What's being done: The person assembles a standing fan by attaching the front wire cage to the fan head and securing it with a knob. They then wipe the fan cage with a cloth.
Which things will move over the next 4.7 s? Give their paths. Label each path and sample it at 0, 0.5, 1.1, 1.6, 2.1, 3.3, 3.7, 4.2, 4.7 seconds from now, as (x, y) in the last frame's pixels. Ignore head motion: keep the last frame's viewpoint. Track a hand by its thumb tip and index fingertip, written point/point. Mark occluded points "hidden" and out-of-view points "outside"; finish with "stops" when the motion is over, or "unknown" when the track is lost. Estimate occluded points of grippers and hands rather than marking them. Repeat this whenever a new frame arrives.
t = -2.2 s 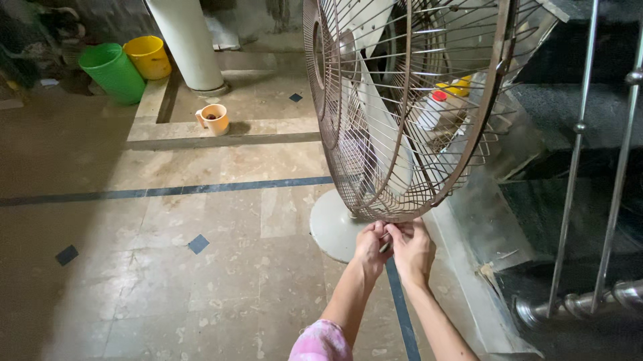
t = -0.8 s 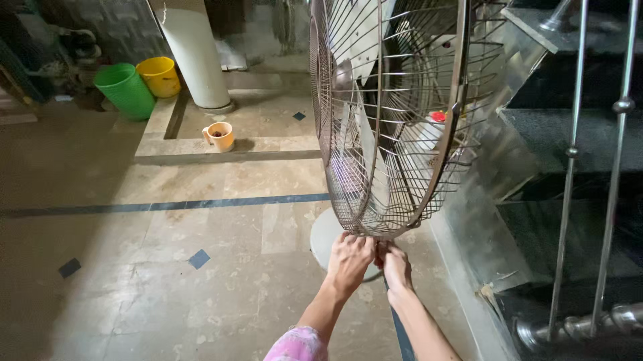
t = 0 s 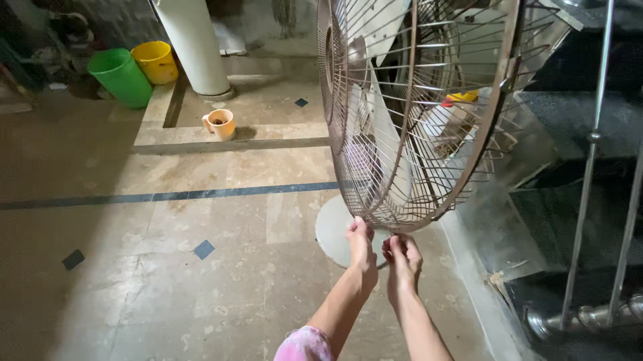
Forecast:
standing fan with brown wire cage: (407, 115) (413, 119) (421, 120) (415, 125) (408, 130) (415, 134) (418, 132) (423, 127) (432, 111)
left hand: (358, 218)/(362, 222) (371, 217)/(376, 217) (386, 225)/(388, 228) (373, 215)/(379, 221) (373, 216)/(377, 221) (404, 227)/(401, 226) (398, 225)/(392, 224) (370, 239)/(353, 212) (400, 240)/(371, 199)
right hand: (395, 236)/(392, 237) (407, 242)/(392, 238) (405, 231)/(374, 229) (403, 230)/(395, 231) (411, 232)/(407, 242) (406, 226)/(411, 218) (404, 237)/(412, 228) (400, 229)/(431, 229) (411, 232)/(420, 240)

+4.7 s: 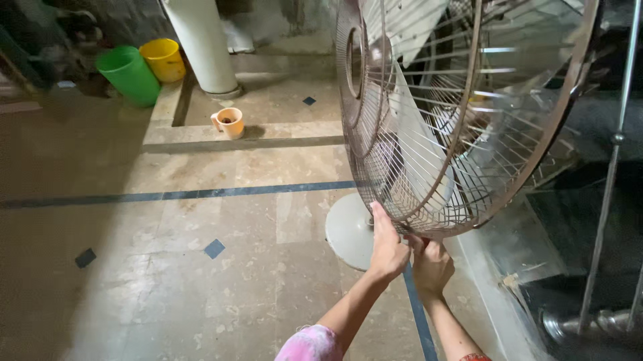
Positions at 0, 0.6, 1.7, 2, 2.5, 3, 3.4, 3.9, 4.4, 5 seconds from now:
standing fan with brown wire cage: (432, 120) (460, 83) outside stops
left hand: (401, 241)/(375, 201) (425, 262)/(430, 204) (311, 94)/(334, 5) (297, 93)/outside (265, 90)/outside outside outside unknown
right hand: (412, 233)/(421, 241) (454, 235)/(470, 229) (418, 100)/(552, 1) (392, 95)/(488, 2) (387, 75)/(457, 15) (46, 171)/(35, 73) outside unknown

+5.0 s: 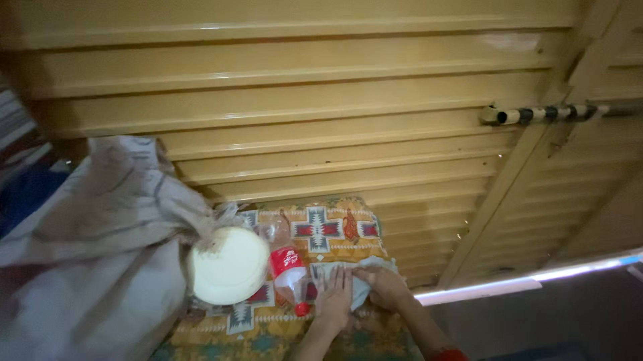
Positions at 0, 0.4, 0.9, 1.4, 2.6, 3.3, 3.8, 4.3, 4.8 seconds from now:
white cloth: (352, 281) (420, 286) outside hidden hidden hidden hidden hidden hidden
left hand: (353, 324)/(344, 271) (408, 303)/(419, 267) outside unknown
right hand: (365, 292)/(351, 268) (434, 322)/(427, 261) outside unknown

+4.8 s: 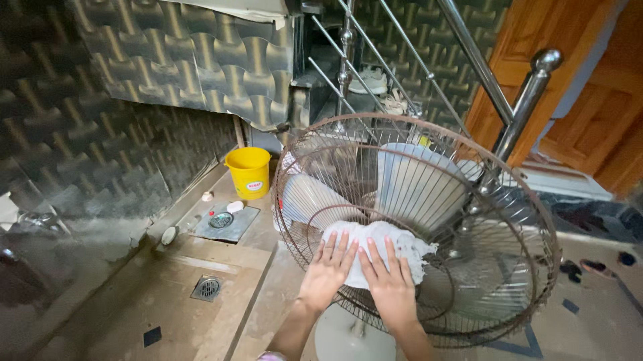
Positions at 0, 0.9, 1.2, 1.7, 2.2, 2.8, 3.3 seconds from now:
white cloth: (374, 254) (391, 208) (383, 226) (407, 145) (397, 182) (387, 225) (449, 168)
left hand: (339, 265)/(354, 238) (356, 223)/(372, 194) (350, 234)/(367, 210) (374, 173)/(399, 134) (363, 206)/(381, 177) (361, 244)/(376, 219) (418, 184)/(434, 153)
right hand: (372, 274)/(363, 250) (391, 228)/(379, 203) (382, 240)/(373, 221) (419, 175)/(403, 132) (405, 207)/(390, 184) (393, 245)/(384, 223) (465, 189)/(442, 157)

